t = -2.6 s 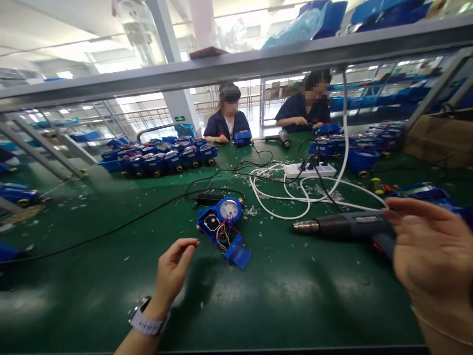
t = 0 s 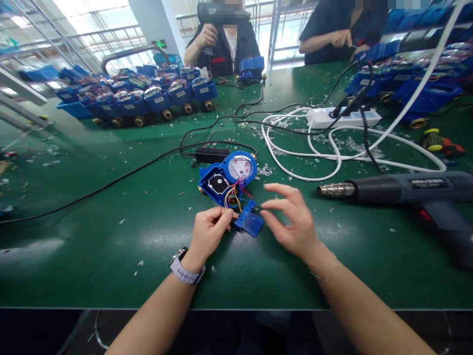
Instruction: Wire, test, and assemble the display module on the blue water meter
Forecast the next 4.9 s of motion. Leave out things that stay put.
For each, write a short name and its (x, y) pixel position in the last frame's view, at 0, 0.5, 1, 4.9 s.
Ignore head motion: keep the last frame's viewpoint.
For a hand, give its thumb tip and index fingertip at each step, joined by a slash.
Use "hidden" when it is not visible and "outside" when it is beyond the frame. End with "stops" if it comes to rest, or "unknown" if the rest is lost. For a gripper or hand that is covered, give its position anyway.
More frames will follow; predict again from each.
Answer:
gray and black heat gun: (421, 190) (417, 191) (416, 200) hidden
blue display module with colored wires: (250, 221) (244, 221) (246, 223) (212, 242)
left hand: (233, 210)/(237, 218) (231, 209)/(227, 214) (237, 212)/(237, 215) (142, 194)/(170, 192)
right hand: (269, 208)/(264, 209) (433, 223)/(463, 223) (408, 235)/(420, 227) unknown

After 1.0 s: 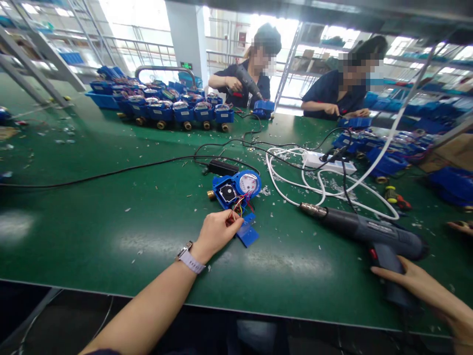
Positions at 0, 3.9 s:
blue display module with colored wires: (247, 231) (225, 236)
left hand: (241, 219)/(240, 222) (176, 187)/(195, 190)

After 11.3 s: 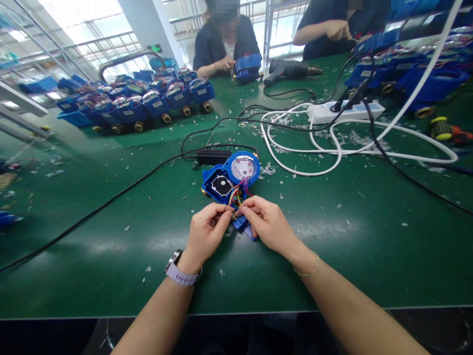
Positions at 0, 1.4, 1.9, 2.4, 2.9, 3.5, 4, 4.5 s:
right hand: (241, 208)/(239, 214) (240, 217)/(236, 220) (241, 221)/(239, 216) (237, 218)/(233, 219) (239, 216)/(237, 221) (241, 220)/(238, 218) stops

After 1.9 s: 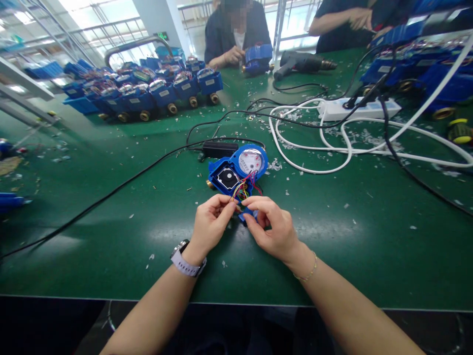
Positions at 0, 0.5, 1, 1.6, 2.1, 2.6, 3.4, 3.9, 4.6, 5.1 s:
left hand: (237, 202)/(237, 204) (238, 207)/(234, 208) (243, 211)/(242, 206) (240, 204)/(238, 208) stops
right hand: (248, 215)/(246, 209) (243, 211)/(239, 213) (245, 209)/(243, 214) (247, 213)/(244, 212) (247, 213)/(244, 212) (246, 213)/(244, 213) (250, 211)/(248, 215) (246, 212)/(244, 213) (248, 212)/(247, 218) (250, 210)/(250, 219)

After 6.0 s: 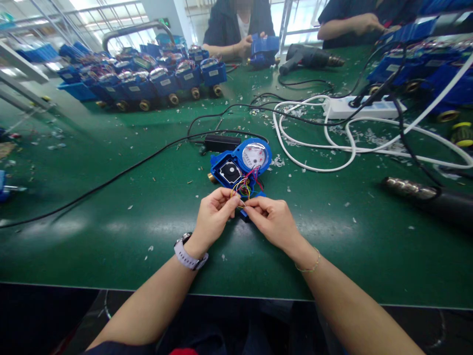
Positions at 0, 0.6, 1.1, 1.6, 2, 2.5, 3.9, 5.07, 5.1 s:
left hand: (242, 196)/(239, 199) (246, 200)/(244, 202) (243, 197)/(241, 199) (245, 204)/(245, 203) (244, 201)/(241, 209) (246, 207)/(245, 206) (245, 203)/(241, 213) (241, 197)/(239, 199) (241, 197)/(239, 199)
right hand: (245, 208)/(241, 211) (249, 203)/(246, 214) (247, 205)/(246, 214) (251, 200)/(247, 213) (245, 210)/(243, 210) (248, 207)/(244, 211) (246, 208)/(246, 215) (249, 204)/(245, 213) (250, 203)/(245, 213)

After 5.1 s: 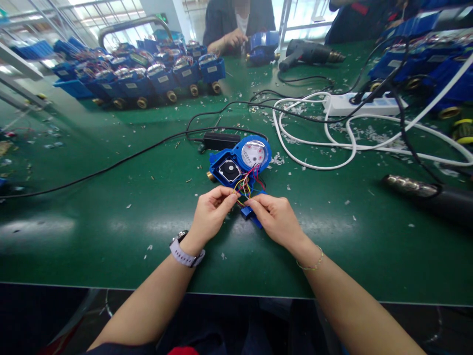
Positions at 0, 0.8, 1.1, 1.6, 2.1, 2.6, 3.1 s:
blue display module with colored wires: (249, 210) (249, 207) (249, 207) (250, 207) (250, 206) (256, 197) (257, 207)
left hand: (240, 196)/(238, 198) (246, 203)/(242, 205) stops
right hand: (249, 201)/(245, 211) (247, 207)/(244, 211) (247, 208)/(248, 213) (245, 205)/(248, 210) (249, 208)/(237, 194) (249, 206)/(239, 206) (248, 205)/(245, 211)

